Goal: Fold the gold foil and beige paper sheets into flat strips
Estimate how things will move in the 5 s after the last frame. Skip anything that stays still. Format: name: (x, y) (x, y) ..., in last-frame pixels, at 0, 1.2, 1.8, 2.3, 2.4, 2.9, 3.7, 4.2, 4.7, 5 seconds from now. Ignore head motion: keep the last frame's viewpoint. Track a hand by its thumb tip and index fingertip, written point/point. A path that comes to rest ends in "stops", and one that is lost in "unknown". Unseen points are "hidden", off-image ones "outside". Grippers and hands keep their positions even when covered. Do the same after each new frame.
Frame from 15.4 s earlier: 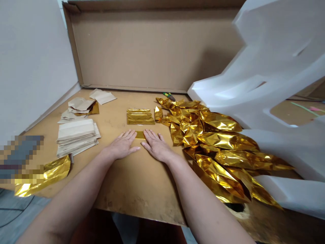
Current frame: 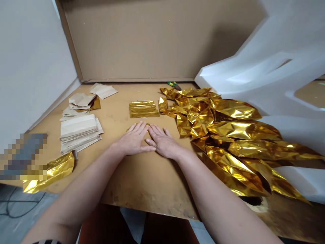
left hand: (155, 148)/(147, 126) (148, 143)/(145, 126) (148, 143)/(143, 127) (154, 143)/(147, 125) (152, 142)/(145, 126) (144, 143)/(137, 126) (144, 144)/(139, 125) (134, 141)/(137, 131) (130, 136)/(134, 133) (130, 134)/(134, 133)
right hand: (145, 138)/(147, 126) (142, 131)/(143, 122) (144, 136)/(145, 124) (145, 136)/(146, 125) (144, 136)/(146, 125) (144, 135)/(146, 125) (145, 139)/(145, 129) (148, 138)/(144, 129) (155, 136)/(148, 131) (157, 133)/(150, 130)

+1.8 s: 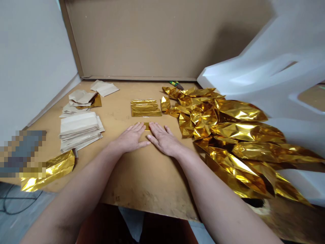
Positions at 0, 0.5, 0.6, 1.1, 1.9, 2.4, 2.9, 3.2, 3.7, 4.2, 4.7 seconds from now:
left hand: (149, 142)/(145, 126) (156, 143)/(148, 124) (154, 142)/(146, 125) (145, 143)/(138, 125) (146, 143)/(141, 124) (135, 140)/(139, 130) (132, 135)/(135, 132) (132, 133)/(135, 132) (132, 132)/(136, 129) (134, 132)/(137, 130) (131, 124)/(133, 126)
right hand: (146, 135)/(147, 123) (146, 135)/(147, 124) (146, 135)/(147, 124) (146, 134)/(147, 124) (147, 138)/(146, 128) (150, 138)/(146, 128) (156, 135)/(150, 130) (159, 132)/(151, 129) (159, 131)/(153, 133) (160, 129)/(154, 129) (157, 126)/(154, 128)

